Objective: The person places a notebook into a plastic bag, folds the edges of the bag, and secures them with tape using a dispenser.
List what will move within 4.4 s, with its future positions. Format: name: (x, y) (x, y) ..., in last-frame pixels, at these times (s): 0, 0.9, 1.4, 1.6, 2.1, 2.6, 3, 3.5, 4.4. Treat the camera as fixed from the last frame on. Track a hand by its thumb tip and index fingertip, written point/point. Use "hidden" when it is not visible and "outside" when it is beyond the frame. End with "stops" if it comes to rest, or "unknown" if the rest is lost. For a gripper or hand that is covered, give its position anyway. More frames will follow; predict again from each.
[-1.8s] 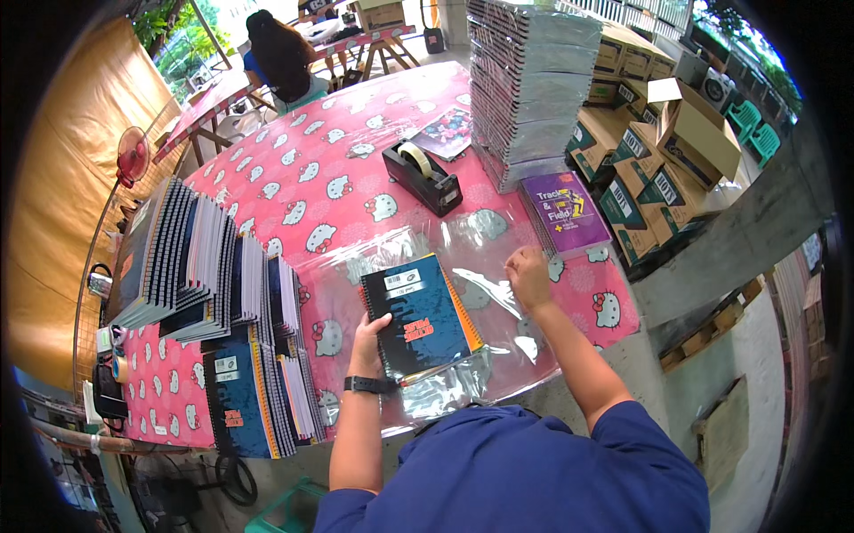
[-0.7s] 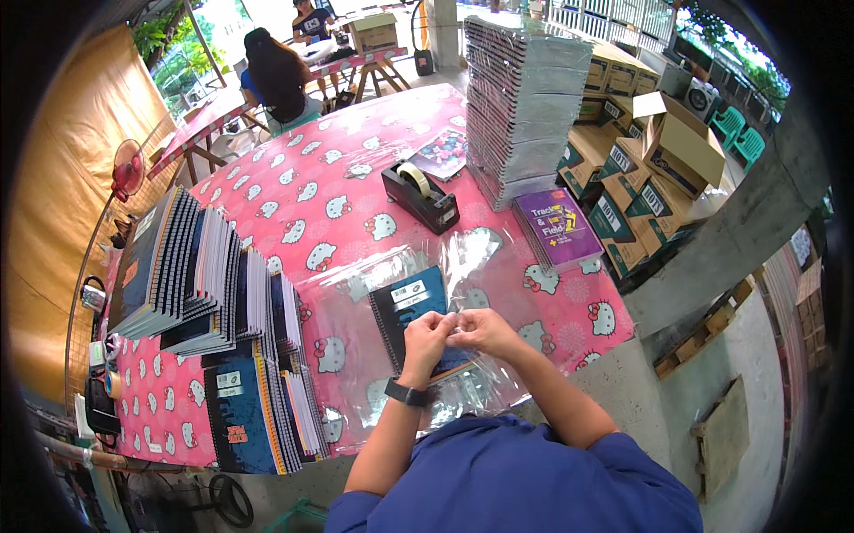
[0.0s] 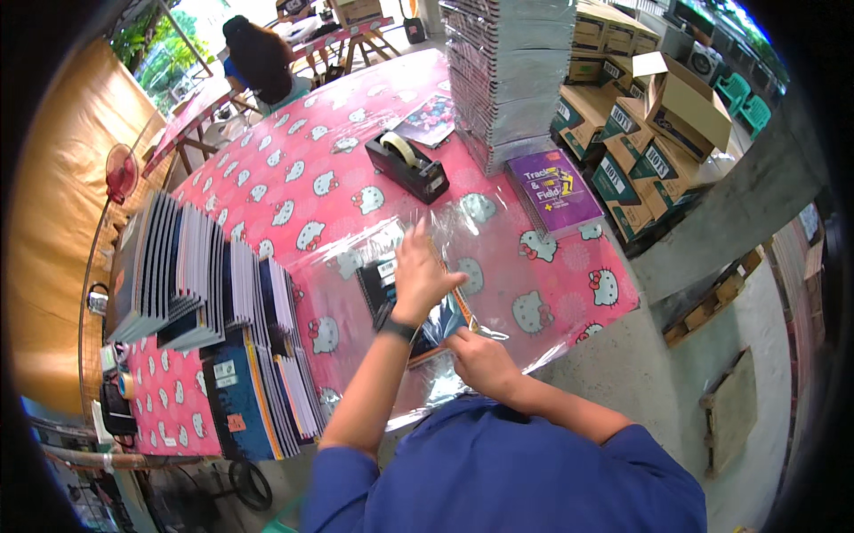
stack of blue spiral notebooks: (418, 313) (404, 298) (406, 297) (408, 298) stops
clear plastic wrapping bag: (434, 313) (409, 308) (409, 308) (409, 308) (409, 308) (409, 308) (409, 308) (409, 308) (380, 321)
left hand: (453, 262)/(422, 225) (411, 362)/(368, 338) (390, 315)/(374, 292) (385, 316)/(373, 296) (378, 309)/(371, 300) (382, 310)/(379, 298) (382, 308)/(381, 295) (388, 313)/(377, 302) (345, 342)/(340, 339)
right hand: (461, 357)/(448, 346) (449, 308)/(449, 288) (435, 298)/(453, 266) (438, 304)/(452, 270) (438, 299)/(458, 271) (436, 311)/(464, 263) (454, 289)/(465, 268) (446, 300)/(459, 267) (427, 308)/(424, 271)

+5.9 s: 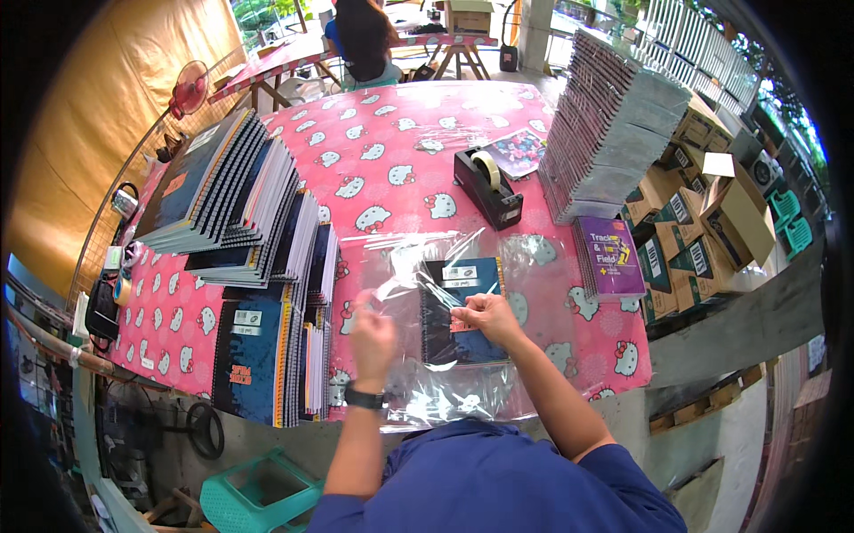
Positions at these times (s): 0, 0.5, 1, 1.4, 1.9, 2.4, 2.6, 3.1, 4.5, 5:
stack of blue spiral notebooks: (463, 310) (463, 310) (462, 309) (466, 315) (464, 313) (470, 313) (463, 314) (464, 315) (431, 326) (427, 325)
clear plastic wrapping bag: (447, 320) (455, 319) (458, 319) (462, 320) (463, 319) (468, 313) (461, 318) (463, 324) (429, 334) (425, 333)
strip of clear tape: hidden hidden hidden hidden hidden hidden (511, 204) (465, 277) hidden hidden
left hand: (385, 322)/(370, 295) (442, 234)/(428, 218) (428, 336)/(434, 308) unknown
right hand: (452, 312)/(472, 321) (461, 318)/(457, 323) (471, 338)/(455, 337) (465, 347)/(466, 285) (458, 346)/(462, 277) (506, 190)/(514, 180) (515, 205)/(523, 197) (463, 280)/(473, 272) (453, 343)/(471, 287) (457, 336)/(470, 275)

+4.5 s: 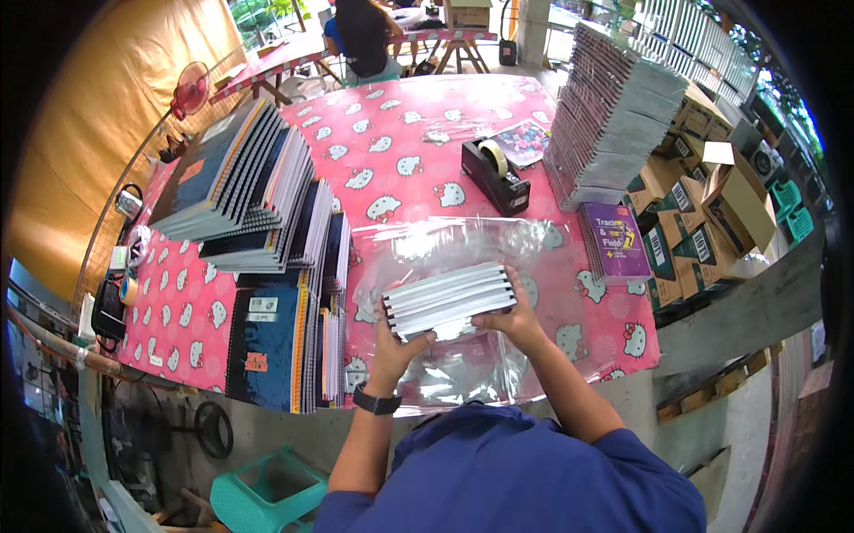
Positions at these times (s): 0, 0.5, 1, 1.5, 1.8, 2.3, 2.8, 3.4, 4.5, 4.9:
stack of blue spiral notebooks: (448, 304) (445, 303) (449, 296) (443, 300) (452, 311) (452, 311) (455, 311) (442, 320) (443, 311) (450, 309)
strip of clear tape: hidden hidden hidden hidden hidden hidden hidden hidden (508, 176) (475, 214)
left hand: (434, 334)/(396, 285) (410, 313)/(388, 276) (406, 307)/(386, 266) (397, 321)/(386, 287) (396, 320)/(360, 259) (399, 317)/(410, 279) (429, 352)/(429, 348) (439, 376)/(419, 315) (430, 381)/(440, 317) (443, 374)/(453, 317)
right hand: (471, 320)/(486, 267) (475, 312)/(485, 254) (482, 292)/(486, 263) (486, 299)/(486, 271) (505, 279)/(506, 226) (520, 278)/(518, 267) (490, 338)/(481, 305) (490, 357)/(450, 327) (512, 178)/(515, 182) (487, 201)/(492, 212)

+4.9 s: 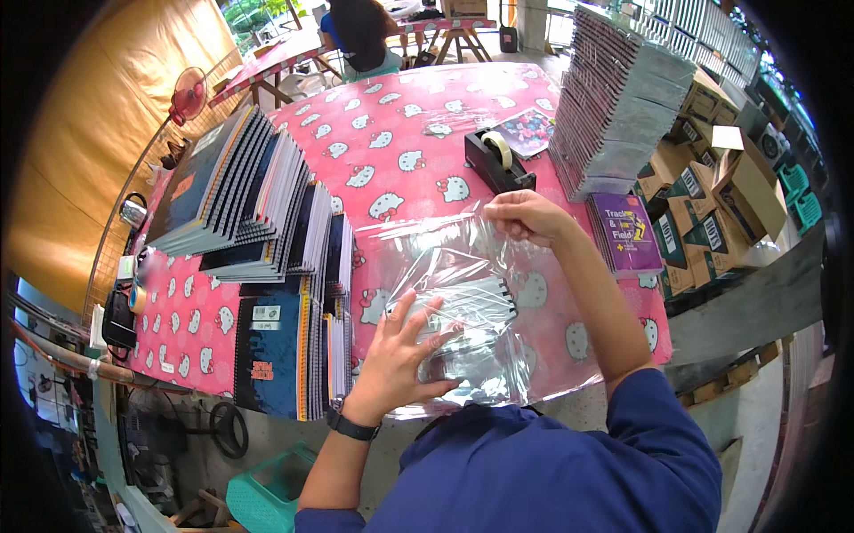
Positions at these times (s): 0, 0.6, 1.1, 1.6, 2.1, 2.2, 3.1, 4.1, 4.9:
stack of blue spiral notebooks: (454, 314) (454, 322) (447, 331) (455, 319) (453, 337) (453, 335) (459, 321) (448, 329) (451, 325)
left hand: (449, 380)/(456, 324) (434, 366)/(444, 312) (421, 378)/(422, 322) (439, 378)/(456, 326) (440, 375)/(457, 324) (435, 374)/(453, 324) (422, 308)/(412, 285) (422, 300)/(406, 258) (368, 303)/(377, 294)
right hand: (490, 200)/(496, 211) (489, 283)/(480, 243) (465, 327)/(457, 247) (467, 250)/(475, 262) (455, 311)/(485, 282) (466, 309)/(503, 274) (470, 277)/(455, 248) (470, 282)/(473, 230) (518, 287)/(508, 286)

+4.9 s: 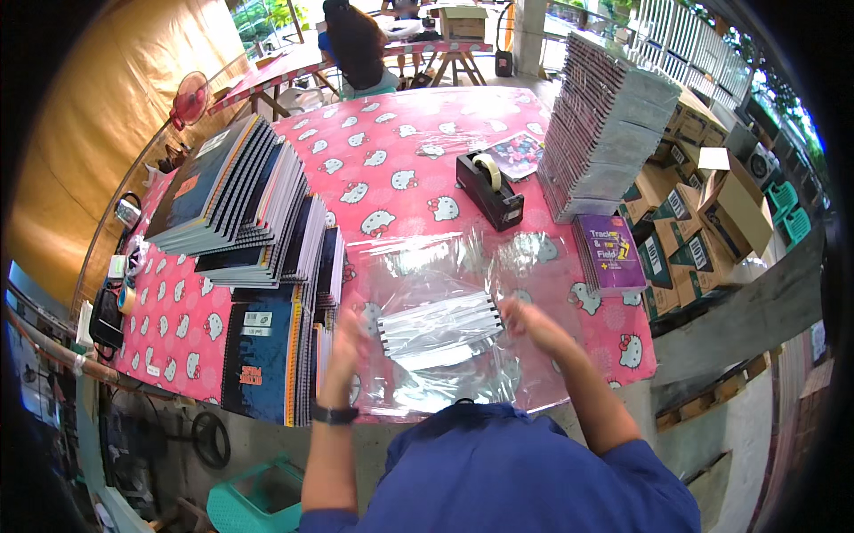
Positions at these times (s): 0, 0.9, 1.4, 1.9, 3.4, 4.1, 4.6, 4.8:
stack of blue spiral notebooks: (439, 329) (439, 329) (439, 329) (439, 329) (419, 297) (458, 292) (450, 300) (446, 304)
clear plastic wrapping bag: (439, 329) (450, 303) (434, 311) (432, 312) (425, 320) (441, 315) (437, 319) (435, 321)
strip of clear tape: hidden hidden hidden hidden hidden (520, 189) (509, 219) (481, 223)
left hand: (359, 314)/(367, 307) (427, 334)/(381, 278) (413, 345)/(349, 280) (368, 352)/(356, 327) (412, 375)/(421, 324) (431, 386)/(442, 325) unknown
right hand: (503, 303)/(494, 303) (511, 277)/(512, 234) (493, 309)/(500, 238) (504, 300)/(509, 265) (480, 360)/(440, 327) (525, 189)/(526, 192) (512, 216)/(513, 221) (485, 220)/(490, 227)

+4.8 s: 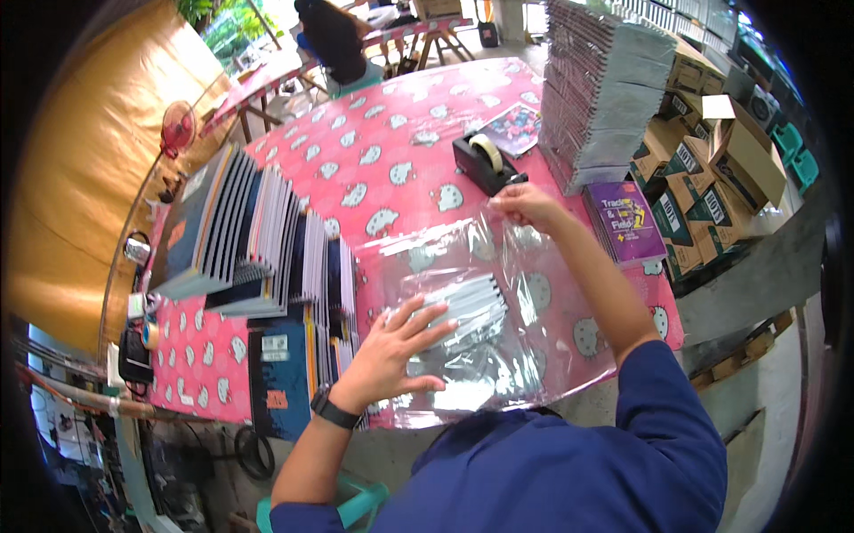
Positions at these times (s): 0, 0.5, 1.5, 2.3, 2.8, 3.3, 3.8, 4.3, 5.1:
stack of blue spiral notebooks: (450, 324) (433, 336) (433, 362) (438, 344) (435, 351) (434, 330) (451, 307) (438, 295) (423, 312)
clear plastic wrapping bag: (450, 324) (450, 316) (454, 325) (447, 304) (446, 308) (450, 325) (449, 323) (442, 299) (442, 300)
strip of clear tape: hidden hidden hidden hidden hidden hidden (505, 167) (545, 186) (455, 314)
left hand: (446, 392)/(452, 325) (443, 384)/(442, 313) (448, 336)/(435, 327) (428, 293)/(422, 285) (424, 300)/(425, 287) (439, 337)/(449, 302) (432, 339)/(445, 317) (430, 329)/(440, 299) (437, 326)/(448, 299)
right hand: (492, 204)/(498, 210) (492, 298)/(513, 260) (477, 343)/(467, 294) (454, 288)/(448, 271) (452, 283)/(453, 279) (487, 347)/(472, 341) (511, 170)/(518, 171) (542, 185)/(551, 187) (459, 315)/(469, 329)

